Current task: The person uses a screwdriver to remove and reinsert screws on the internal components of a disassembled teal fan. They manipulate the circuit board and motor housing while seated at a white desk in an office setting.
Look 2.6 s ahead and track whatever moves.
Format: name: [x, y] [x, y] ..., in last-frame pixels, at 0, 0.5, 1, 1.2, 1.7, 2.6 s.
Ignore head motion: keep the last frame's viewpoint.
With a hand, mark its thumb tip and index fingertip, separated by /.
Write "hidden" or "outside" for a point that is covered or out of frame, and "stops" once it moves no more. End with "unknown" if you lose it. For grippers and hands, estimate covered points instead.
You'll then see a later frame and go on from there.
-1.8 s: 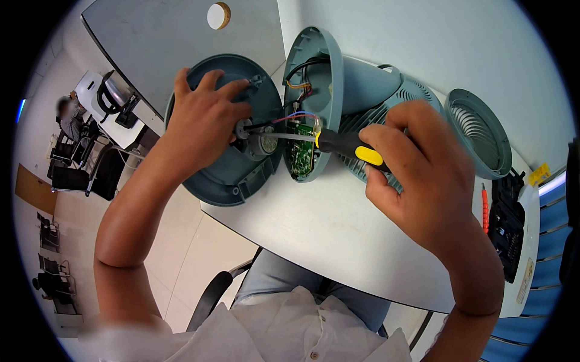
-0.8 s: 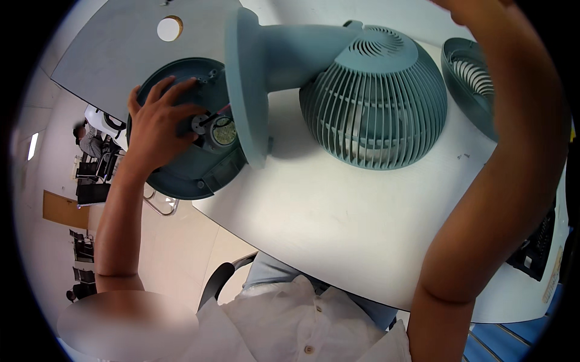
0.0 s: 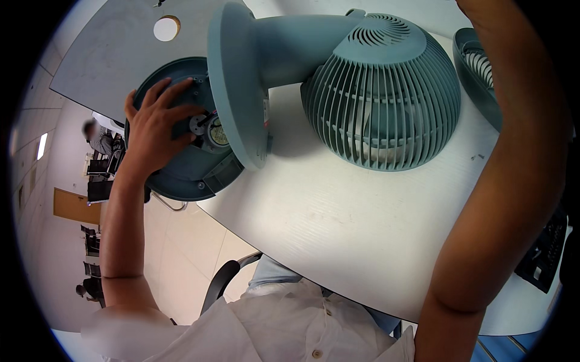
right hand: [519, 75]/[513, 50] [508, 68]/[501, 41] [502, 65]/[496, 38] [491, 56]/[483, 26] [471, 39]/[463, 4] [420, 9]/outside

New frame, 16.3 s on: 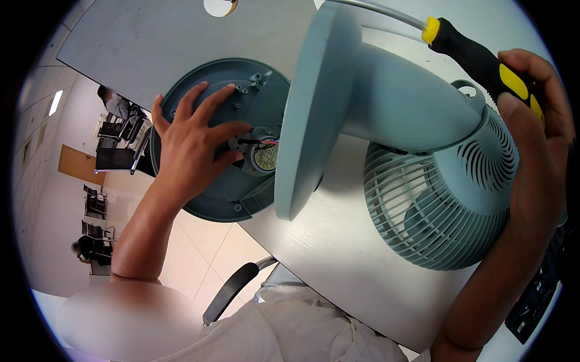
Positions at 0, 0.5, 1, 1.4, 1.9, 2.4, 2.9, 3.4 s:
black and yellow screwdriver: hidden hidden [474, 55] [485, 60] [459, 54] [441, 93] [305, 196] [249, 196]
small metal screw: hidden hidden outside outside [246, 19] [204, 65] hidden hidden
left hand: [229, 153]/[240, 131] [232, 152]/[235, 129] [233, 154]/[236, 129] [233, 158]/[240, 134] [234, 154]/[237, 131] [235, 154]/[239, 132] [242, 152]/[245, 130] [244, 152]/[247, 132]

